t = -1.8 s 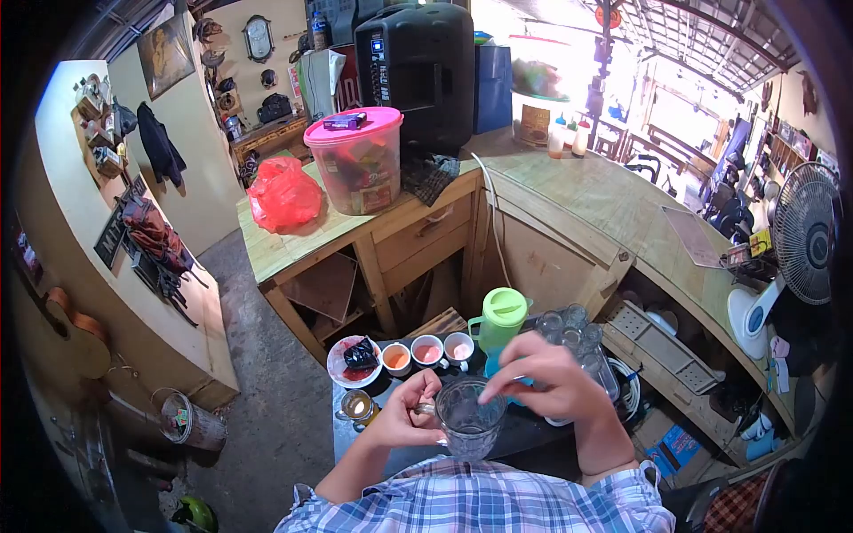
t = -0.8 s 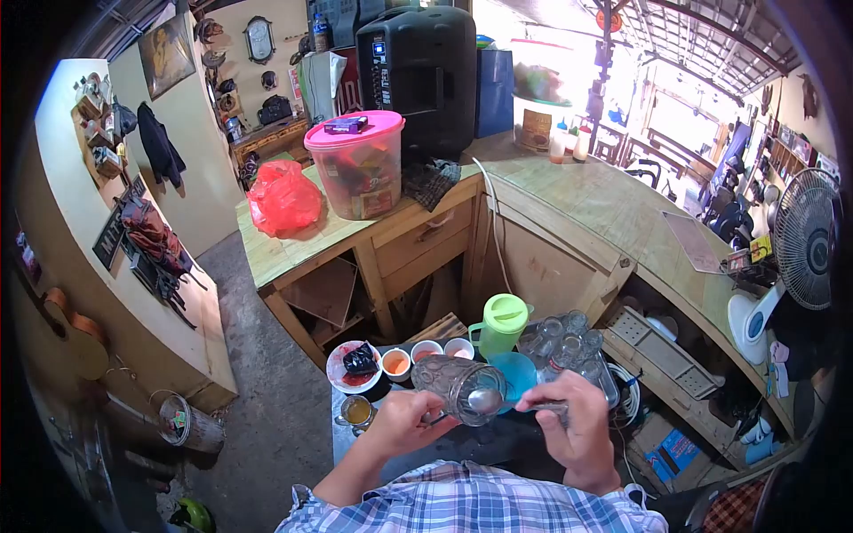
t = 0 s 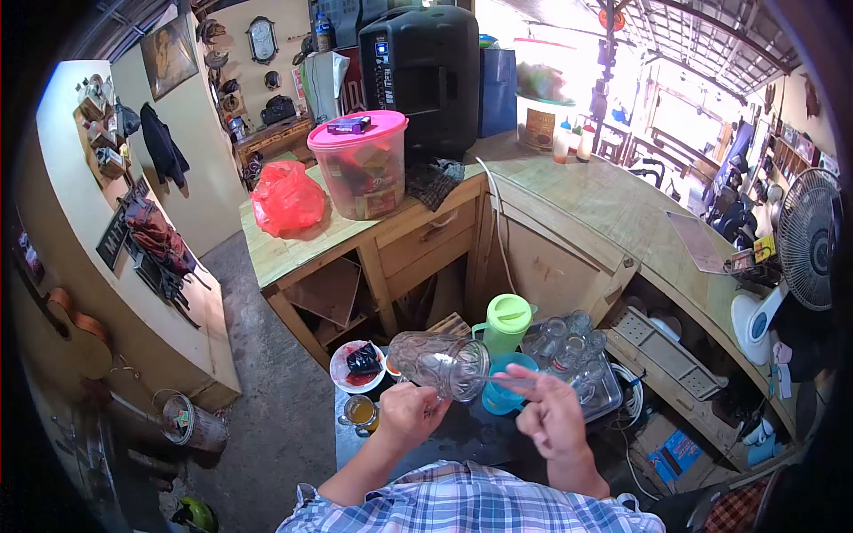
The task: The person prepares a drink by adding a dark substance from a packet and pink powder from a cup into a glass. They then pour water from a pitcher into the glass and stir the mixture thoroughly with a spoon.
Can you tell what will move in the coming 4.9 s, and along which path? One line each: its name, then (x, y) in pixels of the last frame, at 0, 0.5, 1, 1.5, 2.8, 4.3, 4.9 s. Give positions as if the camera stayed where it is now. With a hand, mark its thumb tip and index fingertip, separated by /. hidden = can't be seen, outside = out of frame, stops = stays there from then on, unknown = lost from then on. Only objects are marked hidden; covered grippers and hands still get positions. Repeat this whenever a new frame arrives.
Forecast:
clear glass mug: (439, 364) (457, 368) (459, 379) (469, 413) (448, 370) (474, 417) (470, 414)
metal spoon: (490, 378) (480, 397) (468, 384) (472, 397) (513, 382) (483, 412) (479, 411)
left hand: (450, 399)/(436, 399) (463, 402)/(448, 400) (458, 409)/(428, 396) (451, 434)/(426, 398) (460, 408)/(447, 405) (457, 441)/(430, 408) (455, 440)/(429, 408)
right hand: (542, 372)/(508, 369) (508, 396)/(493, 394) (498, 387)/(484, 371) (499, 387)/(487, 372) (569, 366)/(539, 363) (506, 401)/(497, 396) (495, 406)/(484, 402)

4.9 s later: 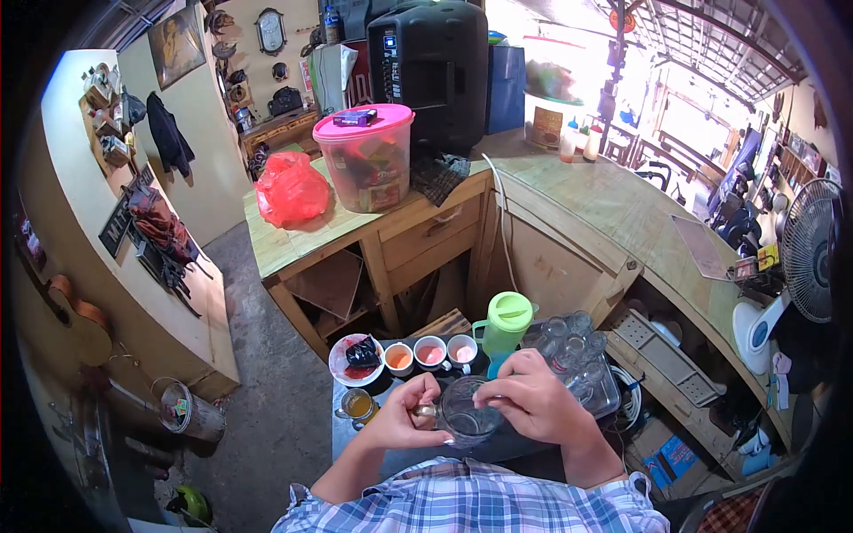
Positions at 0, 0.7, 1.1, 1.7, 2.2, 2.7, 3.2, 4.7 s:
clear glass mug: (467, 412) (450, 376) (450, 369) (446, 376) (459, 408) (449, 402) stops
metal spoon: (476, 409) (501, 400) (483, 380) (473, 391) (481, 397) (543, 371) (532, 411) (617, 405)
left hand: (451, 437)/(425, 404) (458, 412)/(444, 405) (460, 403)/(449, 401) (456, 408)/(439, 399) (453, 435)/(422, 415) (448, 420)/(425, 409) (453, 417)/(433, 409) (440, 370)/(431, 334)
right hand: (492, 405)/(481, 400) (529, 399)/(517, 388) (522, 376)/(494, 374) (499, 394)/(492, 390) (499, 393)/(489, 388) (585, 366)/(578, 364) (561, 411)/(560, 409) (641, 407)/(640, 405)

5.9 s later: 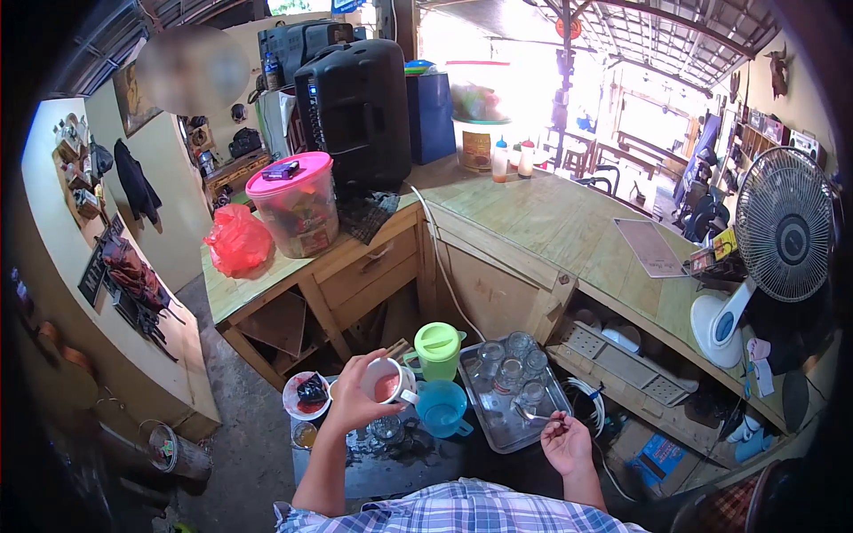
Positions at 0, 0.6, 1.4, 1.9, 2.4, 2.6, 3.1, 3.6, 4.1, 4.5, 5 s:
metal spoon: (536, 417) (367, 405) (338, 422) (377, 416) (390, 420) (383, 422) (382, 426) (345, 423) (357, 422) (387, 410) (385, 427)
white cup of pink powder: (384, 382) (325, 407) (320, 407) (352, 411) (326, 418) (316, 419) (311, 415) (326, 416) (330, 412) (328, 406) (324, 404)
left hand: (401, 408)/(382, 353) (360, 434)/(294, 375) (348, 432)/(293, 381) (381, 430)/(326, 386) (349, 427)/(303, 399) (341, 428)/(293, 402) (341, 426)/(283, 398) (359, 432)/(298, 408) (361, 428)/(305, 398) (353, 417)/(307, 389) (346, 413)/(306, 387)
right hand: (566, 414)/(564, 414) (426, 415)/(419, 413) (364, 434)/(362, 429) (407, 424)/(404, 424) (409, 429)/(408, 430) (392, 440)/(392, 438) (396, 441)/(396, 441) (367, 448)/(369, 444) (382, 429)/(377, 428) (415, 419)/(409, 418) (395, 445)/(392, 441)

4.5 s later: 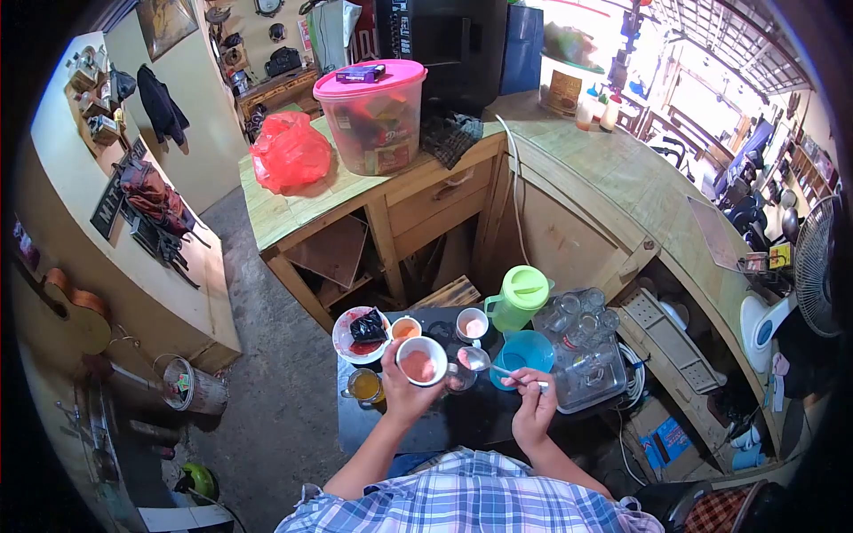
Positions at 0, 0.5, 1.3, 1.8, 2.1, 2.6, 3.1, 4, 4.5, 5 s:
metal spoon: (498, 369) (475, 383) (534, 389) (516, 358) (467, 366) (415, 386) (427, 391) stops
white cup of pink powder: (421, 361) (404, 354) (447, 329) (440, 335) stops
blue plastic pitcher: (525, 358) (525, 358) (525, 358) (525, 358) (525, 358) (522, 362) (512, 383) (499, 386) stops
left hand: (447, 374)/(398, 340) (429, 365)/(385, 334) (451, 346)/(453, 304) (474, 382)/(478, 353) (470, 365)/(490, 361) (415, 386)/(430, 390) (427, 390)/(439, 400) (432, 390)/(443, 402) stops
right hand: (533, 381)/(524, 379) (485, 404)/(483, 400) (574, 400)/(564, 399) (553, 379)/(545, 373) (498, 386)/(487, 376) (537, 371)/(548, 357) (531, 385)/(537, 365) (505, 384)/(520, 359) (507, 384)/(521, 361) (512, 383)/(523, 360)

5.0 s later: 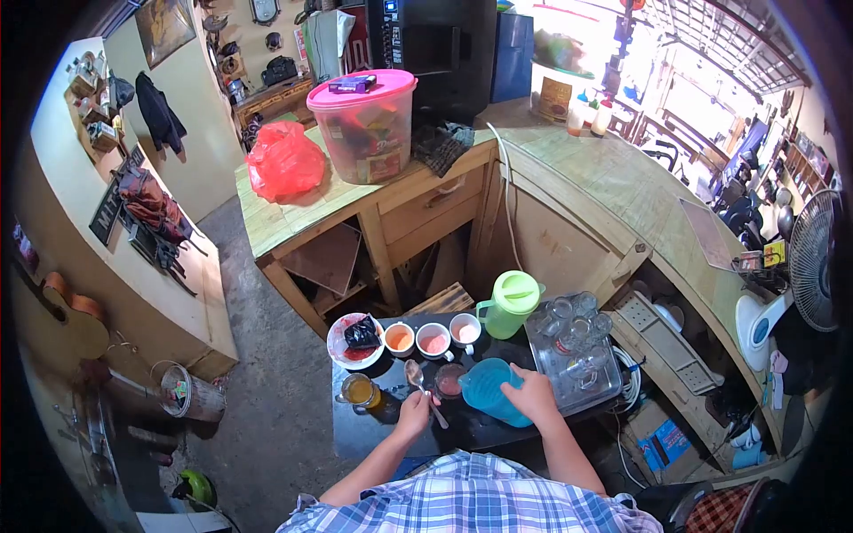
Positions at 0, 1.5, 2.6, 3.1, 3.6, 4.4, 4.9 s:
clear glass mug: (449, 381) (449, 381) (461, 406) stops
metal spoon: (425, 393) (484, 380) hidden hidden hidden hidden hidden
blue plastic pitcher: (492, 389) (522, 352) stops
left hand: (428, 393)/(438, 404) (448, 412)/(417, 392) (465, 421)/(455, 410) stops
right hand: (502, 386)/(514, 364) (503, 390)/(503, 388) (470, 401)/(472, 401) (475, 397)/(477, 396) stops

